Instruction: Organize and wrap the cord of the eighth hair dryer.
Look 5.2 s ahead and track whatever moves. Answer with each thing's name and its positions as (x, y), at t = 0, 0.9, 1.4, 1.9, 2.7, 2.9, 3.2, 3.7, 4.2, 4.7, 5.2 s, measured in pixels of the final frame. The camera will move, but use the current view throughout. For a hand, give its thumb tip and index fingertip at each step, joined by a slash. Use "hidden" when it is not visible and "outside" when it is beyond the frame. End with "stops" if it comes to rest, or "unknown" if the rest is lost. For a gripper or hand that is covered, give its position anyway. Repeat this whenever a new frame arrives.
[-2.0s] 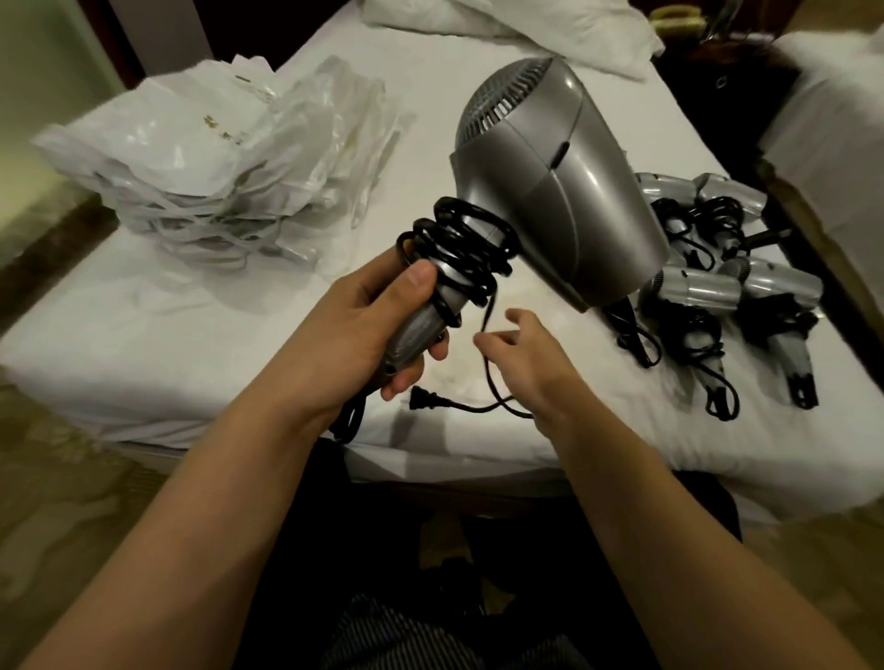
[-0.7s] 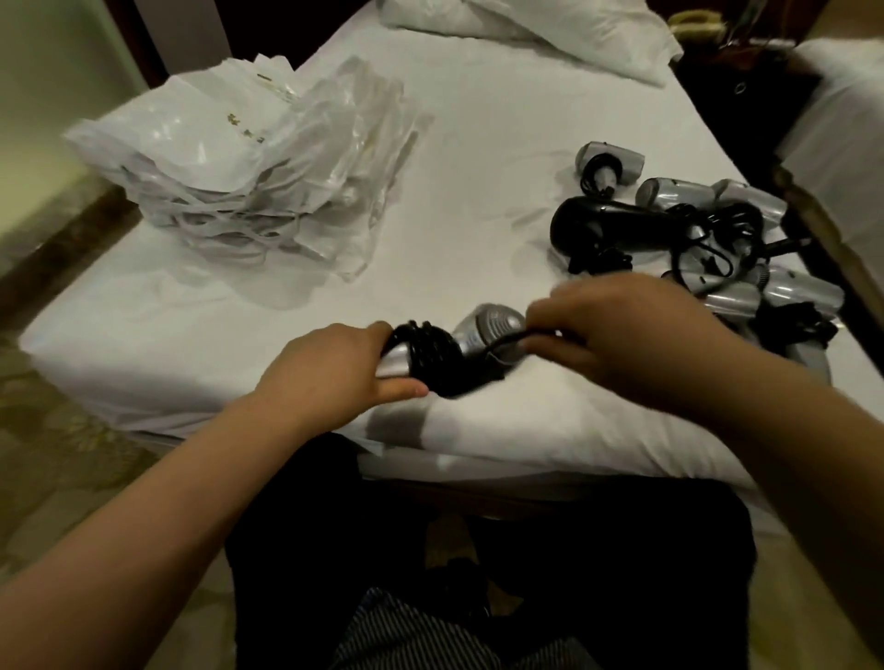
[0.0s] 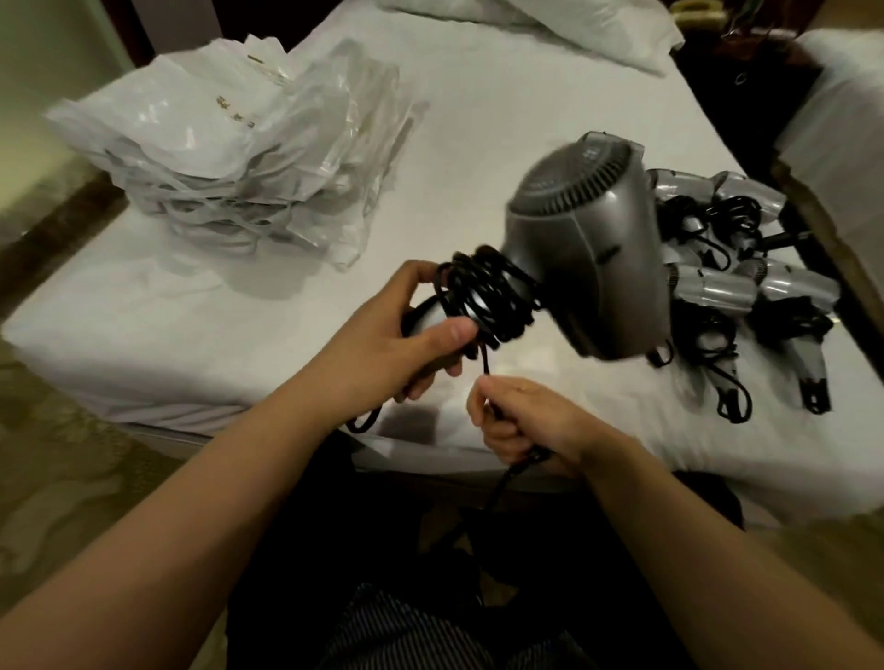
silver hair dryer with black cord: (539, 276) (440, 298) (533, 463) (586, 397) (504, 367) (495, 403) (552, 462) (504, 360) (479, 365) (464, 358) (464, 357)
left hand: (474, 322)/(465, 278) (423, 331)/(382, 284) (483, 485)/(473, 412) (494, 388)/(487, 444) (487, 380)/(443, 366) (490, 389)/(461, 364) (503, 462)/(499, 435) (477, 378)/(490, 426) (483, 417)/(456, 382) (451, 375)/(442, 367) (422, 365)/(428, 363)
right hand: (474, 379)/(478, 420) (455, 404)/(483, 427) (458, 373)/(495, 360) (459, 405)/(483, 444) (499, 397)/(499, 395) (499, 381)/(492, 384) (508, 413)/(525, 406) (499, 418)/(491, 405) (490, 414)/(489, 431) (487, 411)/(478, 406) (473, 409)/(461, 401)

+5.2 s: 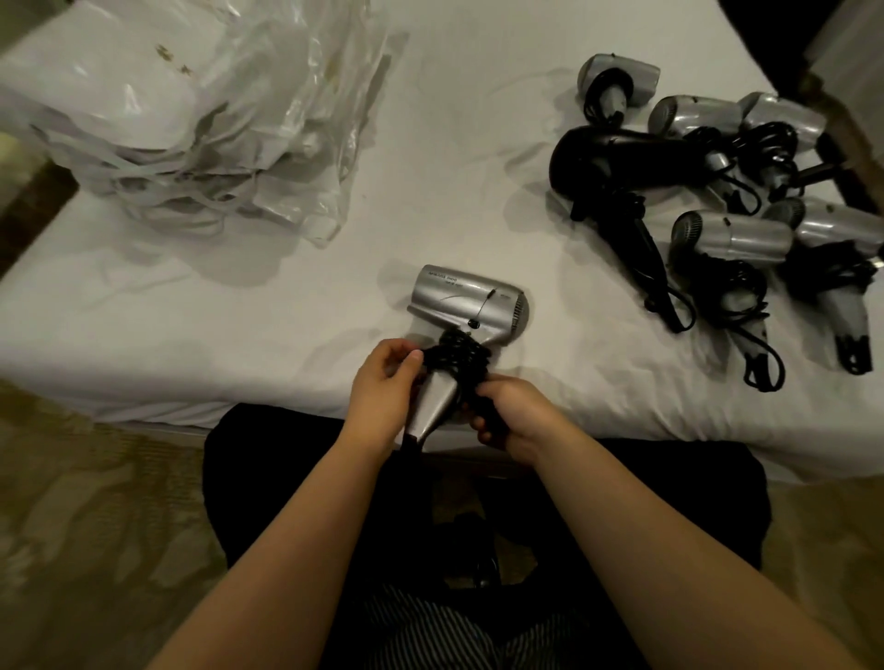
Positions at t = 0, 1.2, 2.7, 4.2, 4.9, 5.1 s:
silver hair dryer with black cord: (461, 338) (469, 333) (458, 328) (445, 342) (443, 349) (444, 339)
left hand: (415, 351)/(421, 348) (439, 330)/(465, 312) (431, 315)/(436, 312) (406, 384)/(414, 346) (411, 389)/(404, 384) (412, 353)/(398, 349)
right hand: (474, 394)/(461, 388) (481, 378)/(471, 382) (480, 367)/(472, 371) (473, 391)/(470, 393) (471, 388)/(462, 397) (463, 378)/(454, 390)

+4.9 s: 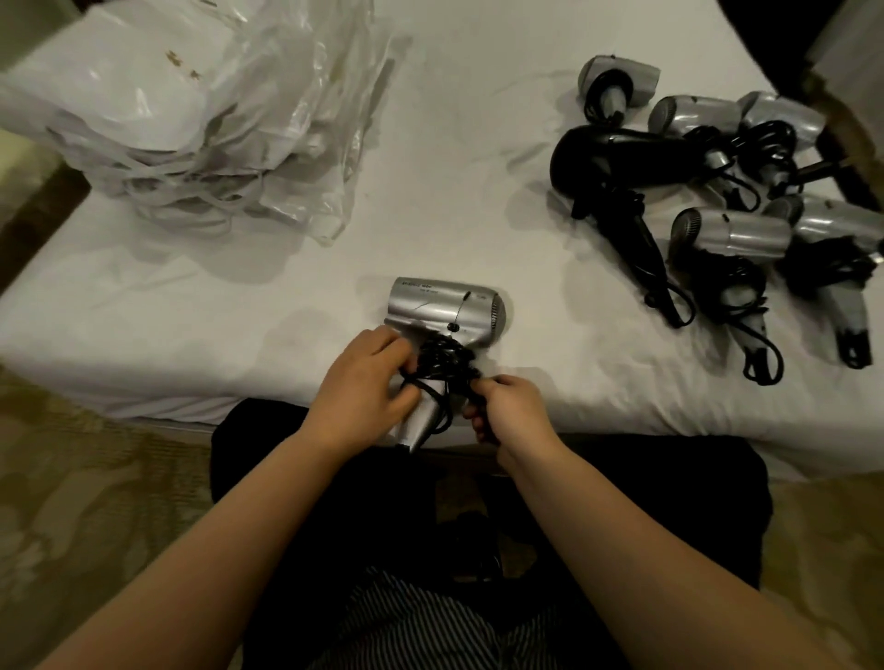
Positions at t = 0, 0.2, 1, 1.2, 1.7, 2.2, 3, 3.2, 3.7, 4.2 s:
silver hair dryer with black cord: (445, 343) (445, 333) (452, 315) (452, 296) (458, 294) (470, 288) (453, 286) (455, 288) (467, 291) (477, 296)
left hand: (413, 381)/(406, 376) (414, 347)/(400, 341) (436, 334)/(425, 331) (438, 322)/(444, 309) (458, 337)/(447, 338) (485, 317)/(466, 338) (460, 326)/(448, 341) (450, 323)/(447, 341) (461, 326)/(446, 305) (481, 330)/(472, 324)
right hand: (473, 382)/(464, 391) (465, 372)/(455, 383) (479, 338)/(469, 365) (478, 324)/(460, 352) (493, 344)/(497, 348) (514, 322)/(516, 301) (523, 324)/(523, 318) (531, 324)/(527, 321) (531, 330)/(539, 327) (533, 330)/(532, 323)

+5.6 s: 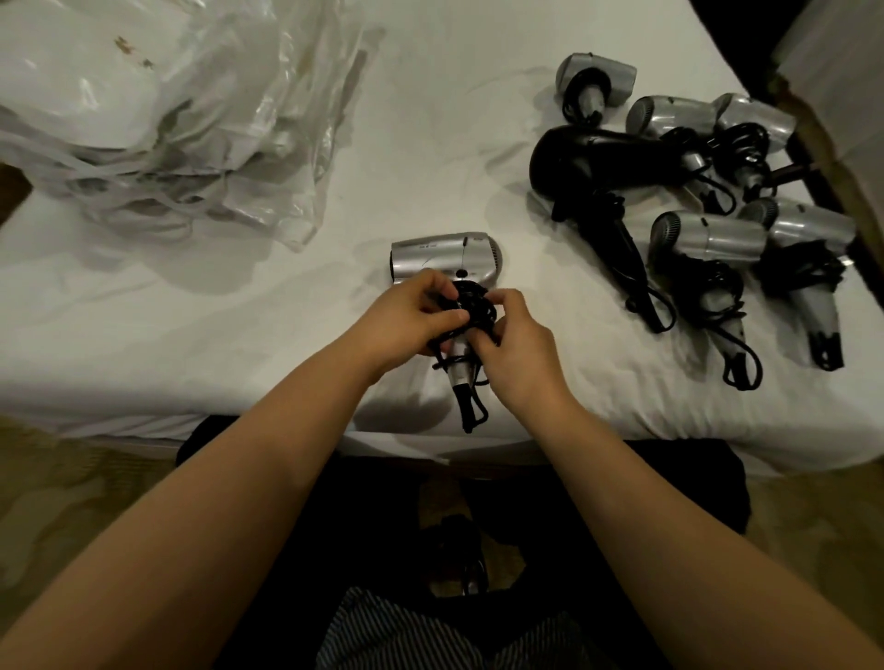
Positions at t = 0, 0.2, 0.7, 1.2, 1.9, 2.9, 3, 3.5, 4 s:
silver hair dryer with black cord: (460, 293) (458, 284) (452, 282) (448, 279) (455, 278) (463, 296) (463, 293) (459, 279) (451, 303)
left hand: (463, 313)/(460, 301) (471, 294)/(448, 288) (457, 303)/(443, 289) (445, 308)/(441, 292) (460, 303)/(456, 287) (479, 259)/(480, 249) (479, 264)/(481, 266) (486, 295)/(489, 282) (475, 243)/(465, 237)
right hand: (471, 323)/(479, 291) (480, 334)/(475, 281) (436, 378)/(452, 409) (423, 384)/(412, 375) (435, 349)/(436, 356) (474, 352)/(476, 365) (478, 351)/(484, 365) (455, 349)/(483, 333) (455, 352)/(508, 334)

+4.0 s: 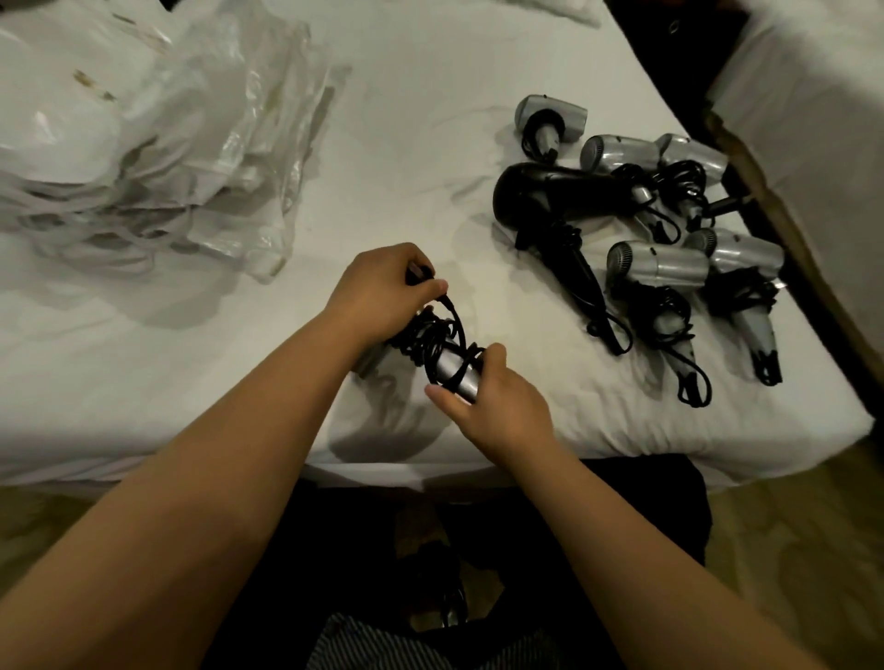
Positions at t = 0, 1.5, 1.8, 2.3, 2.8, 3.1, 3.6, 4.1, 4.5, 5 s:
silver hair dryer with black cord: (421, 334) (426, 330) (427, 333) (418, 324) (423, 307) (416, 308) (413, 334) (403, 332) stops
left hand: (443, 276)/(433, 271) (430, 343)/(428, 326) (434, 396)/(422, 359) (401, 360)/(411, 342) (389, 350)/(405, 332) (397, 346)/(411, 332) (402, 332)/(419, 329) (394, 354)/(401, 343) (400, 356)/(394, 357) (410, 343)/(403, 354)
right hand: (426, 383)/(477, 363) (443, 365)/(441, 324) (453, 333)/(449, 323) (436, 322)/(427, 309) (436, 330)/(427, 324) (429, 339)/(432, 340) (412, 348)/(414, 336) (399, 351)/(405, 336) (409, 342)/(403, 339) (416, 339)/(418, 337)

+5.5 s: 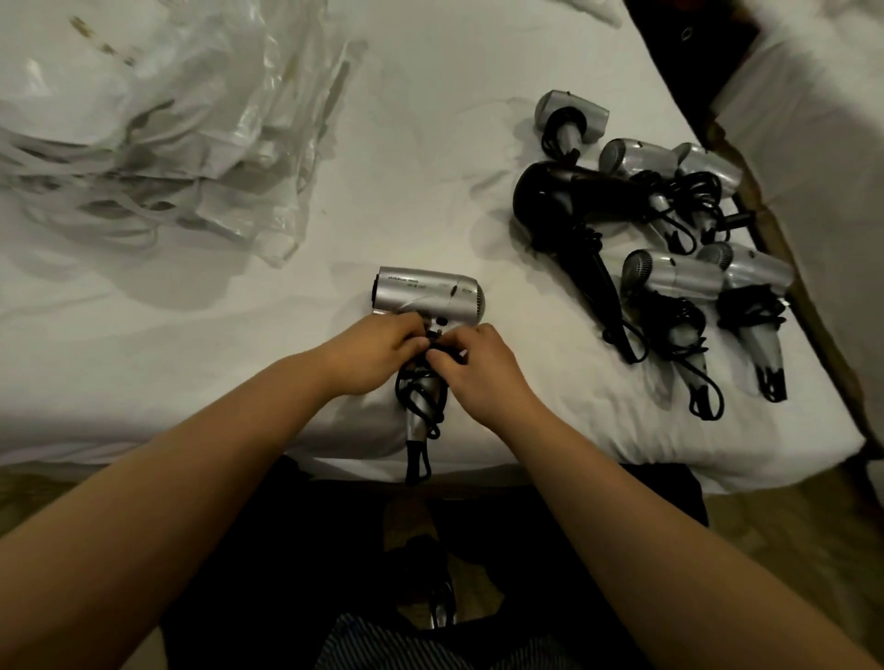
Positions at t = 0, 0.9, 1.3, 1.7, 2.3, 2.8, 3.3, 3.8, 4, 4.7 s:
silver hair dryer with black cord: (430, 329) (425, 328) (421, 326) (423, 326) (424, 327) (433, 308) (478, 274) (502, 267) (526, 254) (518, 244)
left hand: (426, 336)/(420, 348) (420, 339)/(412, 330) (444, 328)/(420, 353) (425, 333)/(427, 380) (400, 341)/(421, 369) (402, 322)/(436, 336) (408, 312)/(424, 320) (528, 291)/(502, 286) (543, 273)/(526, 275) (477, 273)/(458, 263)
right hand: (430, 345)/(435, 340) (438, 350)/(433, 352) (445, 337)/(432, 342) (445, 327)/(442, 335) (437, 321)/(442, 333) (413, 365)/(412, 368) (463, 343)/(478, 326) (509, 336)/(532, 290) (526, 323)/(554, 278) (494, 282)/(494, 263)

